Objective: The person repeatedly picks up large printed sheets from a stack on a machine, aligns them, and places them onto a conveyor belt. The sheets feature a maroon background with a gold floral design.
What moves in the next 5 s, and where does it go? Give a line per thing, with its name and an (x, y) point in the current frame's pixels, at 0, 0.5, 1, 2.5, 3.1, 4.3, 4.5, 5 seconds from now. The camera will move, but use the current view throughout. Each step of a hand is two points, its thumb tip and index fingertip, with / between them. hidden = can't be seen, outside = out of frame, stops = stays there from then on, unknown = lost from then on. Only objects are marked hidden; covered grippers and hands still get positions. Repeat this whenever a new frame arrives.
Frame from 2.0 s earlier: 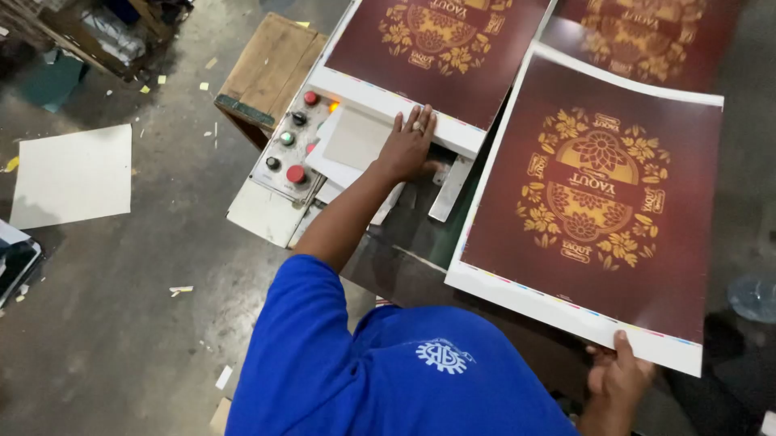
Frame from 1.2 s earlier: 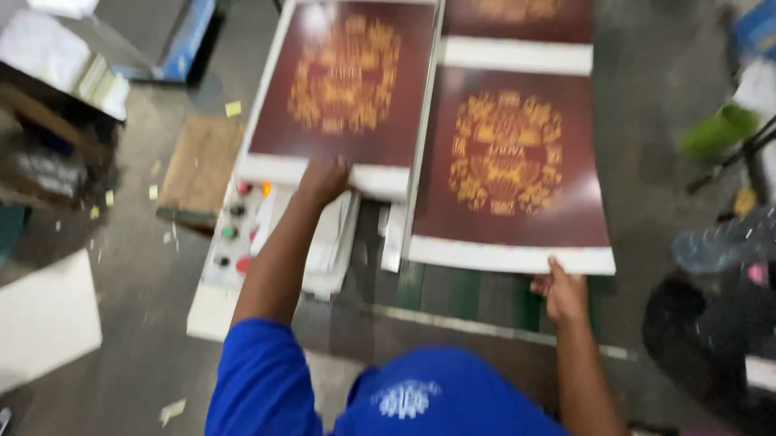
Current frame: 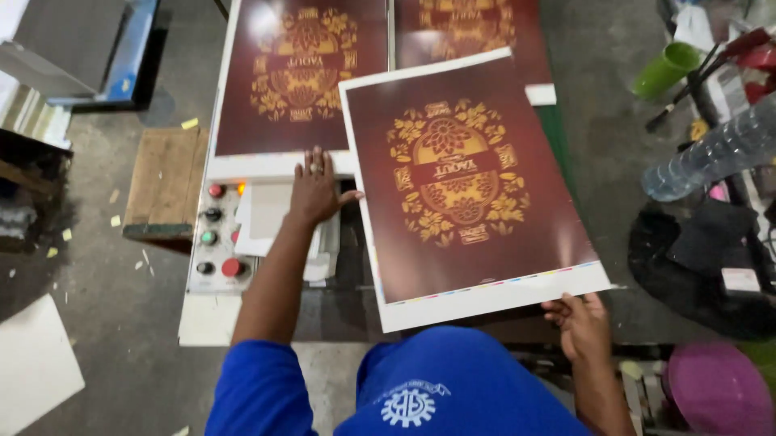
maroon sheet with gold floral print: (461, 176) (508, 180) (482, 113) (473, 83) hidden hidden hidden hidden
maroon sheet with gold floral print: (301, 68) (301, 68) (305, 77) (499, 197) (486, 139) (476, 57) (476, 57) hidden
maroon sheet with gold floral print: hidden hidden hidden (301, 115) (310, 95) (475, 161) (504, 178) (484, 148)
left hand: (360, 190)/(324, 149) (328, 173)/(322, 157) (320, 177)/(324, 165) (317, 186)/(313, 170) (326, 189)/(323, 177) (350, 184)/(330, 159) (351, 201)/(320, 167) (331, 184)/(325, 189)
right hand: (567, 292)/(566, 282) (601, 310)/(603, 299) (560, 219)/(561, 211) (573, 309)/(582, 297) (541, 234)/(542, 231) (543, 274)/(548, 265) (568, 293)/(572, 284) (528, 251)/(528, 245)

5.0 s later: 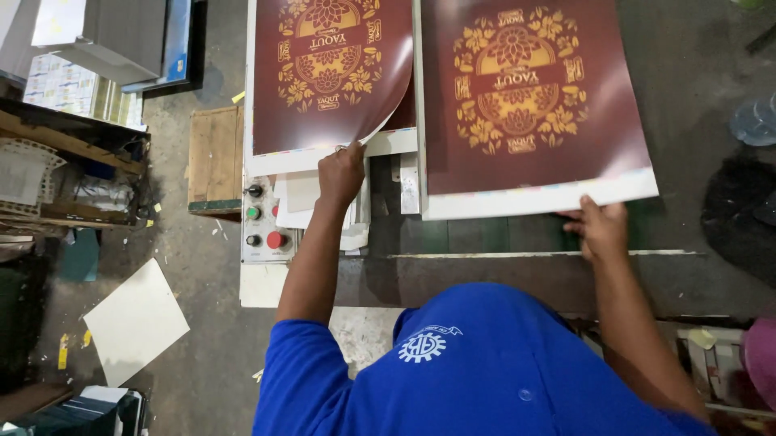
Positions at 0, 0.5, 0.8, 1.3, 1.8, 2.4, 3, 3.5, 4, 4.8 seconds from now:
maroon sheet with gold floral print: (521, 85) (537, 3) (537, 3) hidden hidden hidden hidden hidden hidden hidden
maroon sheet with gold floral print: (330, 55) (382, 75) (420, 104) (545, 129) (535, 103) outside outside outside hidden hidden
maroon sheet with gold floral print: hidden (334, 11) (334, 11) (334, 11) (326, 47) (424, 141) (554, 136) (578, 157) (532, 98) (565, 9)
maroon sheet with gold floral print: hidden hidden hidden hidden hidden (326, 49) (326, 49) (385, 69) (346, 104) (456, 152)
left hand: (362, 148)/(357, 154) (446, 192)/(442, 176) (476, 207)/(475, 189) (391, 144)/(362, 106) (364, 122)/(364, 129) (449, 220)/(450, 201) (393, 151)/(365, 106) (338, 131)/(348, 121) (371, 157)/(372, 149) (451, 177)/(453, 168)
right hand: (584, 196)/(585, 190) (514, 200)/(511, 183) (514, 197)/(507, 194) (656, 247)/(666, 233) (625, 213)/(637, 200) (499, 228)/(497, 212) (629, 252)/(637, 238) (629, 262)/(627, 254) (604, 191)/(605, 183) (569, 231)/(567, 218)

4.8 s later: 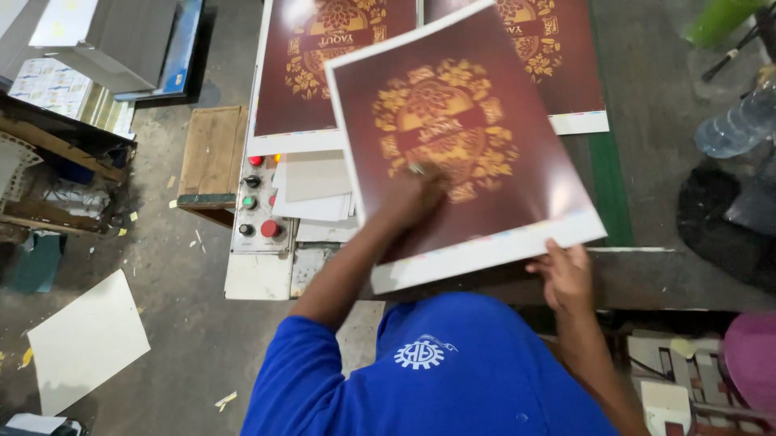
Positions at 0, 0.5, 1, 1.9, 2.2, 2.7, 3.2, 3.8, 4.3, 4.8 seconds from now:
maroon sheet with gold floral print: (449, 136) (517, 142) (512, 133) (578, 67) (578, 67) hidden hidden hidden hidden hidden
maroon sheet with gold floral print: (313, 51) (313, 51) (342, 74) (427, 135) (492, 133) (534, 142) (521, 135) (509, 72) (536, 40) hidden
maroon sheet with gold floral print: hidden hidden hidden (340, 81) (340, 81) (342, 67) (356, 67) (359, 64) (423, 116) (509, 116)
maroon sheet with gold floral print: hidden hidden hidden hidden hidden hidden hidden hidden (304, 108) (350, 93)
left hand: (443, 185)/(445, 177) (385, 147)/(367, 119) (378, 163)/(362, 158) (501, 243)/(493, 211) (412, 175)/(401, 156) (370, 138)/(366, 139) (388, 158)/(385, 149) (381, 166)/(380, 154) (494, 245)/(491, 212) (375, 114)/(373, 89)
right hand: (550, 241)/(548, 230) (613, 263)/(617, 256) (594, 255)/(599, 245) (519, 231)/(512, 223) (589, 247)/(593, 237) (630, 264)/(635, 254) (605, 253)/(610, 246) (571, 179)/(567, 177) (513, 230)/(506, 225) (619, 248)/(622, 241)

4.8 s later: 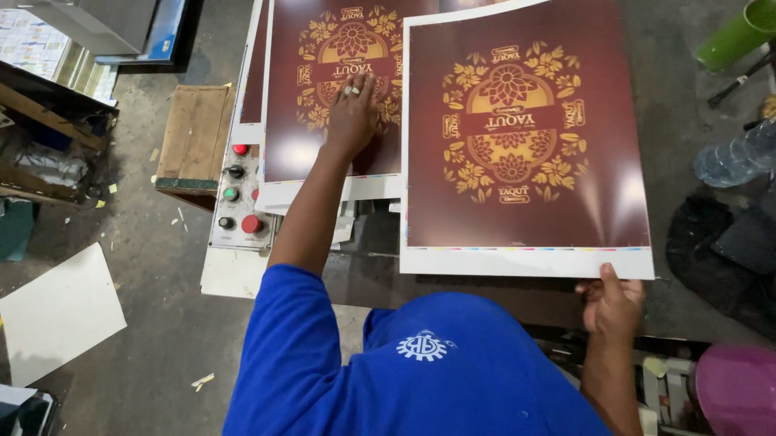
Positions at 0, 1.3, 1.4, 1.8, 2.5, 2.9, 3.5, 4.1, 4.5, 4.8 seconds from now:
maroon sheet with gold floral print: (514, 127) (541, 69) (539, 60) (521, 1) outside outside hidden hidden hidden hidden
maroon sheet with gold floral print: (346, 79) (335, 73) (334, 69) (321, 12) outside (512, 5) outside outside stops
maroon sheet with gold floral print: hidden outside outside outside outside outside (342, 16) (445, 85) (536, 124) (551, 121)
left hand: (371, 102)/(371, 75) (374, 178)/(339, 128) (387, 193)/(351, 133) (323, 141)/(321, 126) (417, 146)/(425, 121) (440, 130)/(416, 88) (363, 132)/(371, 119) (465, 176)/(463, 156) (389, 142)/(366, 102) (362, 98)/(363, 99)
right hand: (605, 264)/(608, 257) (637, 182)/(641, 173) (632, 167)/(633, 160) (596, 101)/(597, 97) (505, 120)/(506, 104) (569, 160)/(572, 160) (569, 113)/(566, 115) (536, 197)/(538, 189) (630, 246)/(639, 234) (631, 247)/(637, 237)

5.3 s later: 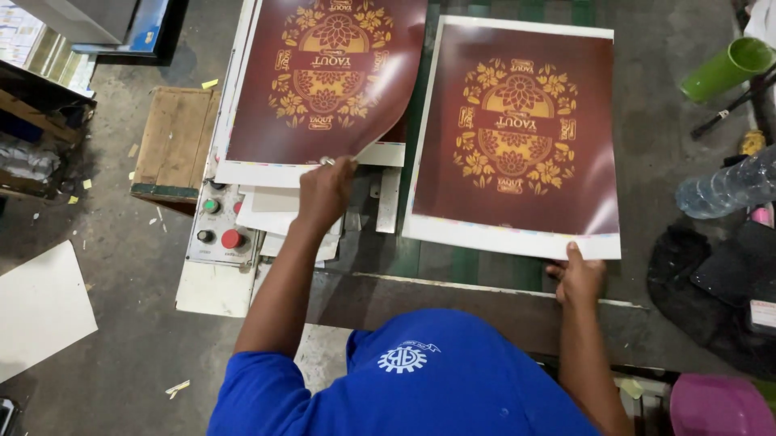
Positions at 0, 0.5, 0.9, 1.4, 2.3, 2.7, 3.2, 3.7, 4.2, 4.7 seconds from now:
maroon sheet with gold floral print: (517, 128) (502, 65) (499, 0) outside hidden hidden hidden hidden hidden hidden
maroon sheet with gold floral print: (330, 68) (334, 61) (342, 27) (371, 15) (513, 72) (503, 21) (523, 0) (523, 0) hidden hidden
maroon sheet with gold floral print: hidden hidden outside outside (325, 30) (329, 12) (415, 49) (526, 132) (514, 89) (551, 27)
maroon sheet with gold floral print: hidden hidden hidden hidden hidden hidden outside outside (340, 18) (336, 16)
left hand: (351, 167)/(351, 165) (369, 176)/(369, 170) (379, 173)/(378, 164) (431, 172)/(431, 156) (353, 158)/(351, 142) (348, 148)/(349, 142) (475, 228)/(473, 204) (387, 167)/(363, 129) (373, 154)/(364, 138) (357, 137)/(358, 136)
right hand: (572, 243)/(575, 239) (564, 158)/(563, 156) (558, 85)/(554, 88) (467, 184)/(460, 168) (581, 192)/(581, 188) (573, 124)/(567, 125) (481, 224)/(470, 223) (591, 273)/(590, 274) (564, 239)/(560, 236) (555, 196)/(562, 187)

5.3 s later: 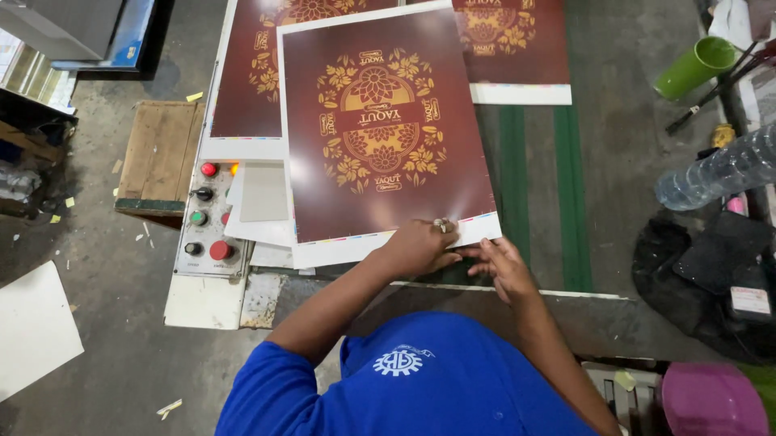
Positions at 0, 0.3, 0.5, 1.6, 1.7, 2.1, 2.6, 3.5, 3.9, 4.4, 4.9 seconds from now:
maroon sheet with gold floral print: (382, 124) (406, 121) (465, 107) (477, 14) (478, 3) outside outside hidden hidden hidden hidden
maroon sheet with gold floral print: (255, 58) (255, 58) (255, 58) (313, 8) (315, 5) (314, 4) outside (487, 63) (472, 5) outside outside
maroon sheet with gold floral print: hidden hidden hidden hidden hidden hidden hidden (303, 31) (301, 25) (373, 90) (500, 130)
left hand: (457, 256)/(454, 233) (428, 213)/(428, 202) (364, 157)/(363, 141) (337, 144)/(340, 131) (335, 143)/(340, 131) (333, 140)/(338, 132) (325, 126)/(326, 113) (369, 150)/(340, 115) (351, 132)/(347, 127) (453, 192)/(445, 173) (361, 177)/(330, 135)
right hand: (486, 240)/(475, 235) (511, 234)/(508, 228) (556, 239)/(557, 235) (561, 115)/(559, 117) (558, 100)/(556, 99) (551, 90)/(547, 88) (523, 47)/(525, 48) (569, 166)/(575, 162) (529, 91)/(527, 95) (467, 199)/(453, 195) (582, 244)/(585, 236)

